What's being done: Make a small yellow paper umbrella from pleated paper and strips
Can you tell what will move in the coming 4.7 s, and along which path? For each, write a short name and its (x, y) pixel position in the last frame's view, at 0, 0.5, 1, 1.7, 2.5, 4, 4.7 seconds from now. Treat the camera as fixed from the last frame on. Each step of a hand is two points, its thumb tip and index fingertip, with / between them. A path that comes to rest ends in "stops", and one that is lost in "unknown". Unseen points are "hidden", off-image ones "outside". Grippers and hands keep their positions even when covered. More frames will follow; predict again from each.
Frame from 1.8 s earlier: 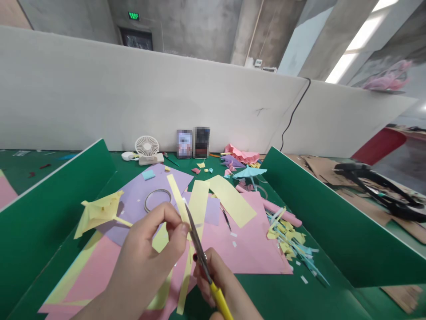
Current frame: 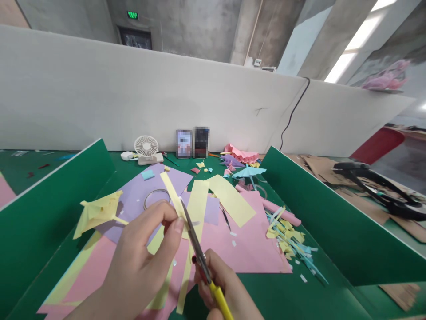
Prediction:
short yellow paper strip: (175, 202) (175, 201) (175, 202) (165, 203) (163, 207) (160, 208) (171, 200)
left hand: (177, 218)/(177, 240) (176, 219)/(175, 242) (173, 217)/(173, 240) (165, 213)/(163, 236) (159, 215)/(160, 236) (157, 217)/(162, 235) (180, 224)/(172, 245)
right hand: (210, 308)/(193, 275) (203, 312)/(193, 286) (216, 316)/(203, 292) (182, 314)/(206, 292) (175, 318)/(208, 294) outside/(204, 294) outside/(201, 280)

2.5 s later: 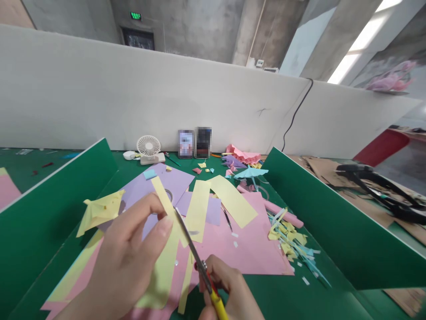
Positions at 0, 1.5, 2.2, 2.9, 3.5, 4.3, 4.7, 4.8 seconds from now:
scissors with red and yellow handles: (203, 272) (207, 277) (212, 272) (212, 273) (212, 276) (207, 282) (212, 277) (212, 277)
short yellow paper strip: (167, 206) (164, 207) (174, 200) (178, 200) (171, 204) (174, 217) (184, 220) (185, 221)
left hand: (163, 214)/(164, 235) (162, 216)/(166, 234) (184, 224)/(175, 244) (182, 225)/(175, 245) (171, 215)/(167, 241) (176, 229)/(168, 259) (185, 231)/(175, 259) (186, 230)/(175, 259)
right hand: (177, 318)/(211, 295) outside/(206, 295) outside/(203, 280) outside/(201, 287) outside/(203, 284) outside/(181, 289) outside/(191, 286) outside/(191, 283)

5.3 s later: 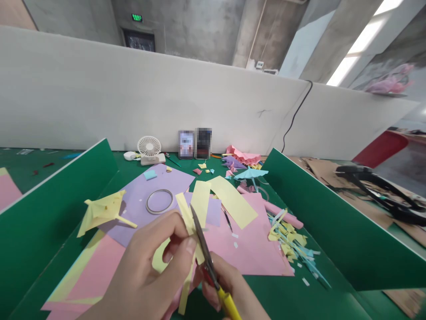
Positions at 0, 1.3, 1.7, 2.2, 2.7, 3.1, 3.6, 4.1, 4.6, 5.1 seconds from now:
scissors with red and yellow handles: (212, 274) (227, 249) (221, 264) (215, 288) (216, 285) (218, 282) stops
short yellow paper strip: (188, 222) (181, 218) (174, 205) (175, 199) (202, 226) (211, 225) (213, 211) (202, 231) (205, 234) (208, 232)
left hand: (193, 231)/(187, 264) (180, 230)/(173, 254) (174, 215)/(173, 237) (177, 210)/(181, 221) (183, 237)/(209, 225) (203, 237)/(208, 237) (198, 225)/(202, 239) (190, 239)/(199, 244) (192, 239)/(203, 248) (194, 241)/(205, 248)
right hand: outside/(191, 284) (233, 277)/(213, 256) (220, 297)/(215, 268) (237, 296)/(219, 276) unknown

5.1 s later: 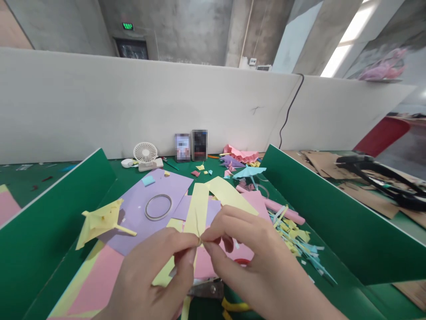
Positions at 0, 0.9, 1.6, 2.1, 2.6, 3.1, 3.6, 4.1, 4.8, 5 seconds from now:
short yellow paper strip: (200, 237) (189, 217) (202, 219) (214, 195) (220, 192) (229, 176) (217, 189) stops
white tape backing strip: hidden (217, 234) (210, 261) stops
left hand: (186, 248)/(197, 254) (183, 222)/(184, 223) (192, 224)/(195, 231) (189, 167)/(185, 162) unknown
right hand: (214, 240)/(208, 256) (227, 224)/(226, 238) (203, 226)/(197, 224) (222, 192)/(221, 196) (229, 187)/(225, 192) (236, 174)/(235, 175) (226, 187)/(221, 189) (224, 196)/(222, 206) (224, 201)/(213, 208) (223, 203)/(216, 216)

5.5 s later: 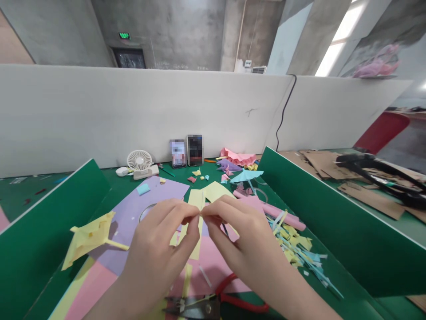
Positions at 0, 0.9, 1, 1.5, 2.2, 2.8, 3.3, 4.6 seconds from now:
short yellow paper strip: (200, 211) (214, 220) (214, 220) (204, 218) (212, 185) (211, 199) (211, 202) (207, 199)
yellow pleated paper umbrella: (91, 237) (91, 237) (91, 237) (91, 237) (91, 237) (91, 237) (91, 237) (101, 221)
white tape backing strip: hidden hidden hidden hidden (185, 202) (195, 260) stops
left hand: (192, 216)/(198, 222) (197, 222)/(203, 223) (196, 222)/(203, 225) (189, 215)/(195, 226) (185, 209)/(183, 215) (191, 229)/(193, 235) (175, 239)/(180, 242) (128, 231)/(128, 242)
right hand: (209, 216)/(200, 226) (210, 220)/(202, 230) (210, 219)/(202, 229) (211, 217)/(205, 229) (221, 190)/(213, 184) (212, 198)/(205, 199) (218, 209)/(200, 192) (203, 214)/(210, 222)

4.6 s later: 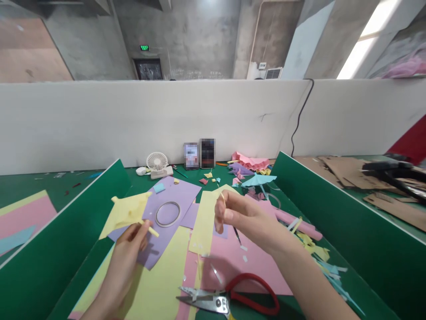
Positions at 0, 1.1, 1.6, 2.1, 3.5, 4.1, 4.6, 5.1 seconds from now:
short yellow paper strip: (222, 197) (212, 208) (213, 194) (205, 203) (260, 192) (262, 191) (261, 196) (292, 217)
yellow pleated paper umbrella: (128, 212) (191, 180) (168, 175) (178, 177) (203, 179) (205, 185) (202, 187) (200, 183)
left hand: (150, 222)/(149, 232) (209, 202)/(203, 216) (195, 194)/(191, 207) (202, 199)/(200, 209) (206, 201)/(212, 210) (202, 202)/(212, 206) (204, 209)/(208, 212) (193, 210)/(193, 212)
right hand: (219, 210)/(224, 217) (210, 212)/(225, 226) (216, 202)/(205, 193) (209, 203)/(205, 204) (242, 183)/(224, 175) (255, 182)/(228, 181) (255, 186)/(225, 182) (265, 200)/(241, 202)

